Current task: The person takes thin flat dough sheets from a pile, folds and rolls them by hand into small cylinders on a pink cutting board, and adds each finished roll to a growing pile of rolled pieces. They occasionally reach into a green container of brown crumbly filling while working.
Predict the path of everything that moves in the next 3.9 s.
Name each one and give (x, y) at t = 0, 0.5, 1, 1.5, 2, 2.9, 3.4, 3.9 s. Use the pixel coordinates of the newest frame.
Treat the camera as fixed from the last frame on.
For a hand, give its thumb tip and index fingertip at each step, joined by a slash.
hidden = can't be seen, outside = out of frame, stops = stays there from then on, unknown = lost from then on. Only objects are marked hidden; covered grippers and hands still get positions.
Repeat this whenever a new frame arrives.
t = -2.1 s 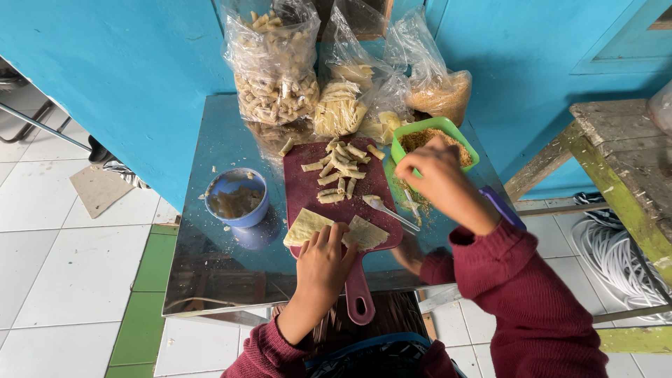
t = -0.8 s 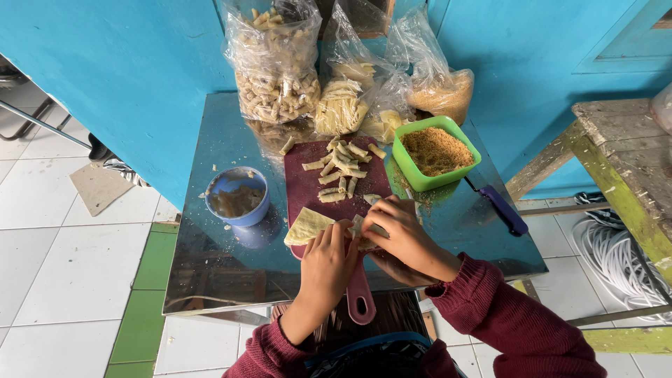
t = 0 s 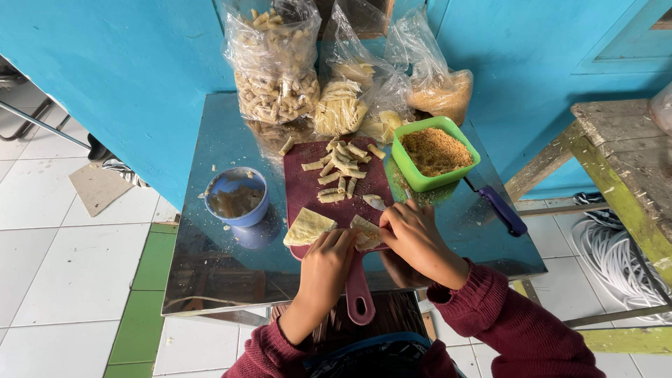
thin pale dough sheet: (365, 232) (362, 232) (359, 230) (359, 226) (359, 225) (358, 223) (357, 220) (354, 215)
left hand: (354, 243)/(357, 230) (359, 243)/(354, 236) (358, 253)/(355, 241) (357, 242)/(354, 233) (357, 237)/(354, 231) (353, 227)/(351, 224) (346, 233)/(352, 219) (335, 234)/(345, 209)
right hand: (381, 233)/(387, 227) (372, 230)/(371, 229) (374, 254)/(367, 242) (370, 237)/(367, 233) (370, 248)/(369, 236) (366, 250)/(366, 230) (368, 228)/(365, 220) (373, 250)/(361, 215)

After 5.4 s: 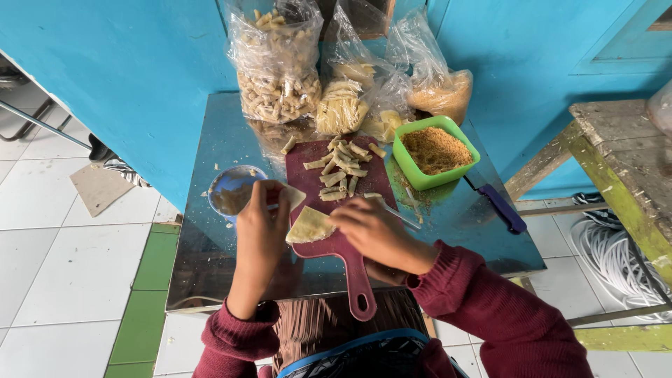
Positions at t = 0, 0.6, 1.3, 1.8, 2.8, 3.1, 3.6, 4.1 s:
thin pale dough sheet: (293, 196) (373, 227) (364, 232) (371, 230) (367, 230) (367, 230) (365, 231) (359, 228)
small white plastic spoon: (384, 207) (379, 204) (368, 216) (374, 201) stops
left hand: (284, 195)/(277, 189) (367, 248)/(369, 236) (350, 258)/(359, 239) (350, 257)/(359, 239) (351, 245)/(347, 234) (344, 250)/(348, 237) (343, 252)/(351, 237) (351, 248)/(350, 238)
right hand: (343, 233)/(332, 222) (393, 211)/(391, 201) (378, 252)/(370, 221) (390, 222)/(377, 202) (426, 166)/(425, 166) (424, 158)/(426, 159) (366, 226)/(368, 221) (362, 235)/(360, 231)

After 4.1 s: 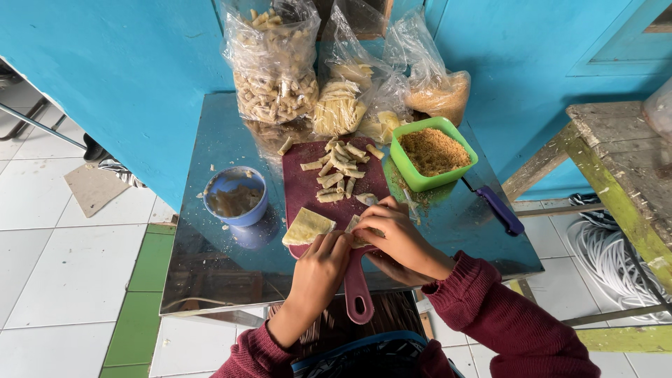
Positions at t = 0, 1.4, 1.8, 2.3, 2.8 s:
left hand: (349, 250)/(348, 240) (355, 249)/(360, 232) (352, 258)/(364, 235) (354, 259)/(365, 238) (356, 237)/(352, 233)
right hand: (360, 236)/(357, 232) (381, 233)/(385, 225) (373, 233)/(375, 224) (375, 237)/(369, 231) (365, 238)/(365, 233)

